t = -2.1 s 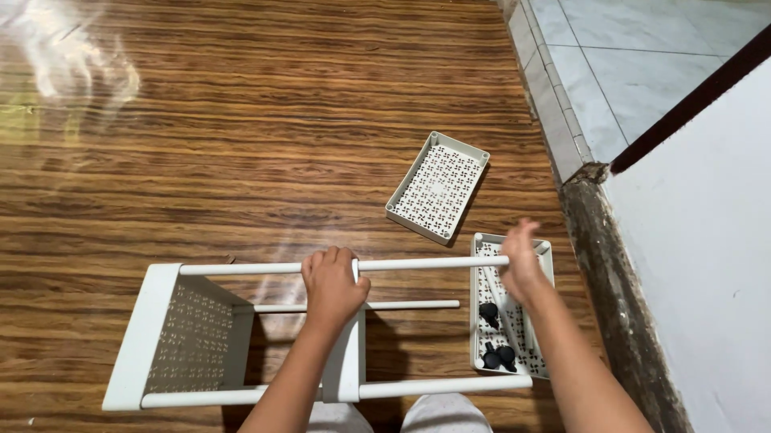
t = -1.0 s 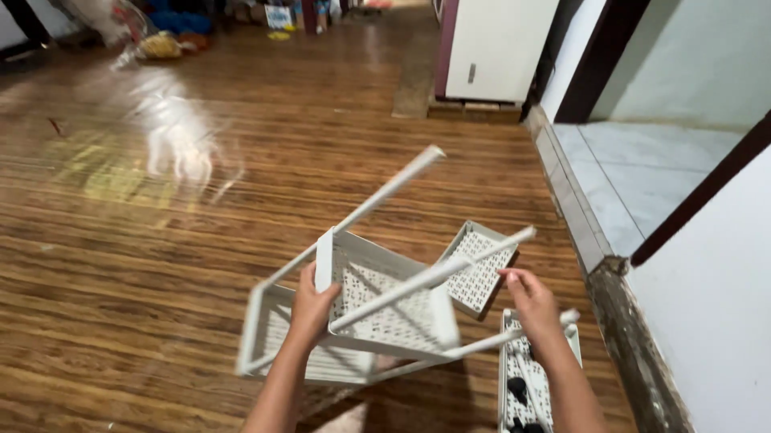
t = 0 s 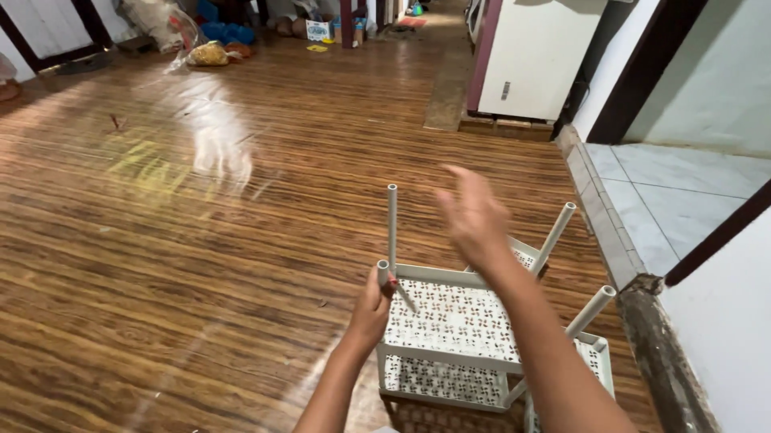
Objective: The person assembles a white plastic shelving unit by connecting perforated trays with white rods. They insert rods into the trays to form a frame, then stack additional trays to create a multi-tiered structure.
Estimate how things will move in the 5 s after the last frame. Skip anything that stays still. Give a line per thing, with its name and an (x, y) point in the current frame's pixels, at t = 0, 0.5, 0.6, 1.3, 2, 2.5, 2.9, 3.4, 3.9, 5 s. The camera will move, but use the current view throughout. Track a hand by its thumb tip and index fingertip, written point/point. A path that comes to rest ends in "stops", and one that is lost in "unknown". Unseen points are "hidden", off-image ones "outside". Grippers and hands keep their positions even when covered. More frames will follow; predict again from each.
white shelving frame with trays and rods: (448, 327) (452, 335) (449, 332) (454, 344) (454, 346) (427, 319) (416, 283) (412, 247) (410, 255) (469, 406)
white perforated tray: (520, 257) (520, 257) (520, 257) (520, 257) (520, 257) (520, 257) (520, 257) (510, 268) (524, 263) (485, 315)
left hand: (391, 281)/(395, 278) (403, 283)/(398, 268) (404, 288)/(398, 273) (409, 216)/(413, 208) (358, 308)/(357, 278) (405, 345)/(367, 321) (479, 333)/(466, 301) (451, 285)/(452, 256) (439, 289)/(446, 280) (404, 256)/(390, 243)
right hand: (444, 195)/(453, 173) (339, 241)/(352, 189) (340, 254)/(343, 207) (359, 180)/(374, 154) (580, 235)/(577, 225) (503, 343)/(494, 338) (493, 302)/(486, 299) (501, 338)/(494, 330) (518, 317)/(518, 313) (612, 306)/(594, 302)

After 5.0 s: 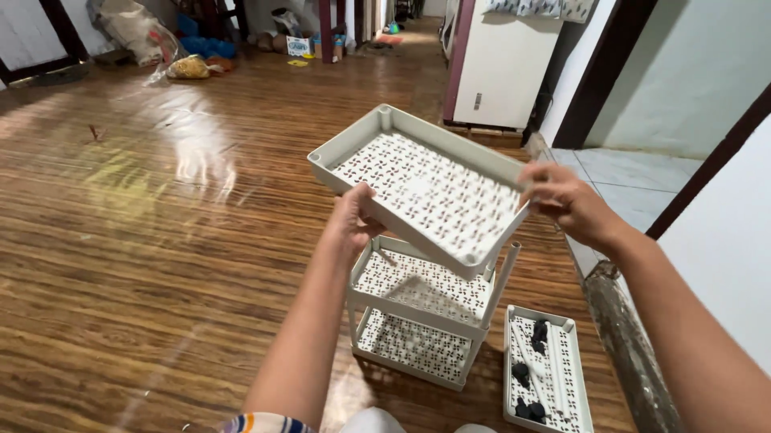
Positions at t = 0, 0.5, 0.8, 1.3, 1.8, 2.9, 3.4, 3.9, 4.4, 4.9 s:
white shelving frame with trays and rods: (424, 291) (413, 285) (413, 278) (401, 289) (400, 291) (411, 290) (417, 285) (417, 287) (413, 289) (429, 293)
white perforated tray: (422, 189) (434, 174) (425, 184) (429, 196) (429, 200) (430, 200) (426, 198) (424, 201) (419, 200) (438, 194)
left hand: (375, 186)/(365, 187) (343, 187)/(327, 179) (339, 214)/(347, 201) (332, 234)/(338, 227) (333, 233)/(333, 227) (347, 198)/(346, 206) (335, 191)/(337, 200) (336, 193)/(333, 200) (349, 216)/(359, 218) (412, 228)/(415, 230)
right hand: (521, 206)/(508, 204) (519, 196)/(521, 162) (507, 206)/(516, 172) (517, 212)/(513, 175) (516, 212)/(511, 181) (521, 210)/(519, 180) (516, 199)/(512, 218) (519, 152)/(548, 143) (522, 152)/(519, 153) (395, 142)/(428, 91)

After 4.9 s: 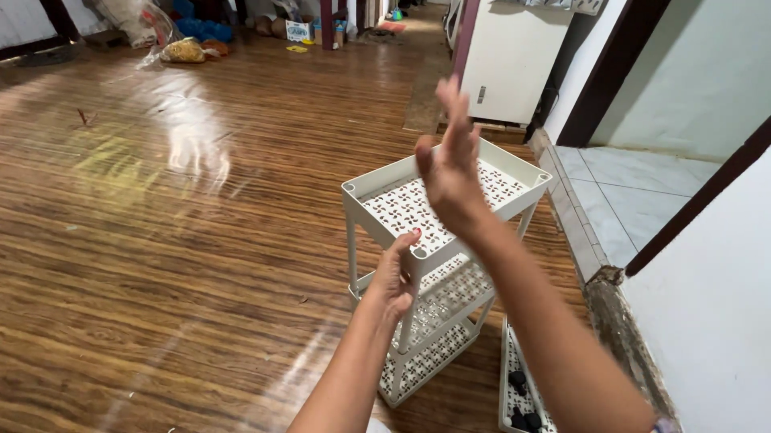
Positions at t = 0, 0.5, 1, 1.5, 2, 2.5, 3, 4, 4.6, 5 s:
white shelving frame with trays and rods: (434, 301) (446, 289) (442, 283) (435, 290) (427, 305) (431, 303) (425, 294) (430, 294) (416, 295) (420, 301)
white perforated tray: (446, 198) (456, 196) (450, 182) (444, 190) (454, 191) (456, 192) (454, 192) (467, 204) stops
left hand: (418, 233)/(420, 234) (364, 229)/(332, 229) (426, 253)/(405, 216) (426, 264)/(428, 214) (423, 264)/(421, 230) (419, 267)/(409, 222) (387, 264)/(358, 226) (410, 266)/(397, 228) (407, 276)/(392, 210) (364, 260)/(341, 238)
right hand: (409, 149)/(445, 94) (385, 240)/(410, 247) (498, 223)/(495, 225) (491, 208)/(487, 223) (365, 181)/(387, 134) (349, 206)/(393, 147) (410, 222)/(423, 204) (372, 155)/(365, 98) (339, 165)/(366, 112) (372, 229)/(397, 227)

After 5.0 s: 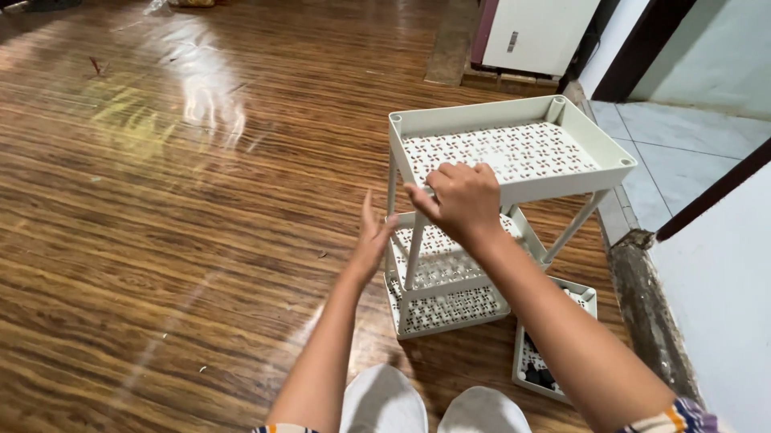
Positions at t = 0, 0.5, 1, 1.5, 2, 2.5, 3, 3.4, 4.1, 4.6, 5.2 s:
white shelving frame with trays and rods: (455, 259) (433, 255) (381, 219) (391, 233) (384, 247) (387, 246) (386, 244) (389, 258) (386, 263) (381, 261) (383, 243)
white perforated tray: (506, 154) (488, 145) (495, 207) (490, 243) (487, 253) (484, 258) (485, 255) (498, 283) (493, 276) (487, 279) (489, 260)
left hand: (394, 217)/(367, 195) (390, 279)/(400, 292) (378, 220)/(352, 222) (389, 239)/(362, 234) (386, 232)/(363, 215) (380, 231)/(361, 216) (382, 233)/(365, 218) (407, 213)/(388, 196) (423, 228)/(401, 234) (412, 219)/(395, 223) (365, 207)/(358, 216)
right hand: (406, 183)/(431, 182) (416, 177)/(428, 195) (526, 207)/(513, 208) (519, 254)/(505, 256) (585, 254)/(572, 246) (541, 247)/(533, 245) (481, 243)/(507, 223) (497, 258)/(513, 241) (533, 199)/(529, 198) (488, 206)/(511, 197) (499, 222)/(491, 224)

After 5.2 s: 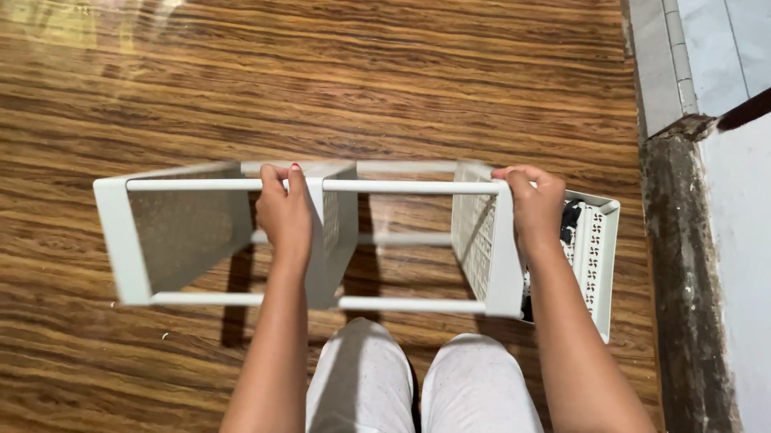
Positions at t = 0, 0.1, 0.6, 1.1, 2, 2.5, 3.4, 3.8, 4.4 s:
white shelving frame with trays and rods: (328, 229) (329, 204) (349, 209) (343, 209) (334, 205) (338, 190) (343, 198) (333, 196) (329, 193)
white perforated tray: (488, 238) (483, 208) (483, 221) (476, 225) (463, 224) (500, 202) (505, 201) (496, 202) (492, 199)
left hand: (294, 171)/(288, 182) (295, 179)/(292, 184) (327, 276)/(302, 259) (349, 220)/(319, 191) (337, 217)/(315, 201) (356, 258)/(336, 253) (461, 228)/(432, 251) (459, 227)/(431, 250) (454, 225)/(424, 250)
right hand: (508, 179)/(496, 179) (509, 182)/(497, 182) (503, 268)/(499, 265) (520, 221)/(519, 220) (475, 162)/(474, 176) (534, 243)/(526, 229) (637, 194)/(594, 182) (582, 183)/(573, 166) (621, 187)/(606, 174)

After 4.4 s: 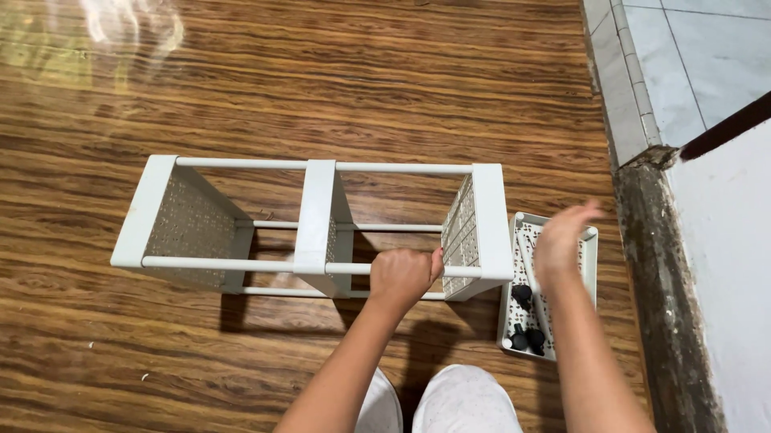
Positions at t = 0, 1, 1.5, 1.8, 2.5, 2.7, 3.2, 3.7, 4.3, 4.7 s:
white shelving frame with trays and rods: (323, 226) (326, 249) (313, 251) (309, 259) (271, 267) (274, 317) (416, 309) (385, 305) (289, 252) (315, 256)
white perforated tray: (476, 229) (482, 260) (473, 264) (471, 271) (476, 260) (481, 241) (432, 169) (418, 157) (468, 224) (480, 252)
left hand: (441, 254)/(414, 279) (450, 209)/(430, 205) (447, 212)/(426, 204) (437, 219)/(419, 210) (454, 261)/(431, 284) (357, 205)/(365, 224) (235, 210)/(259, 213) (203, 153)/(248, 163) (519, 273)/(475, 172) (511, 299)/(474, 236)
right hand: (590, 215)/(577, 204) (574, 160)/(566, 162) (506, 159)/(507, 151) (518, 200)/(523, 189) (524, 228)/(498, 242) (563, 272)/(614, 254) (653, 208)/(650, 149) (628, 215)/(633, 137) (497, 275)/(482, 273) (501, 304)/(487, 302)

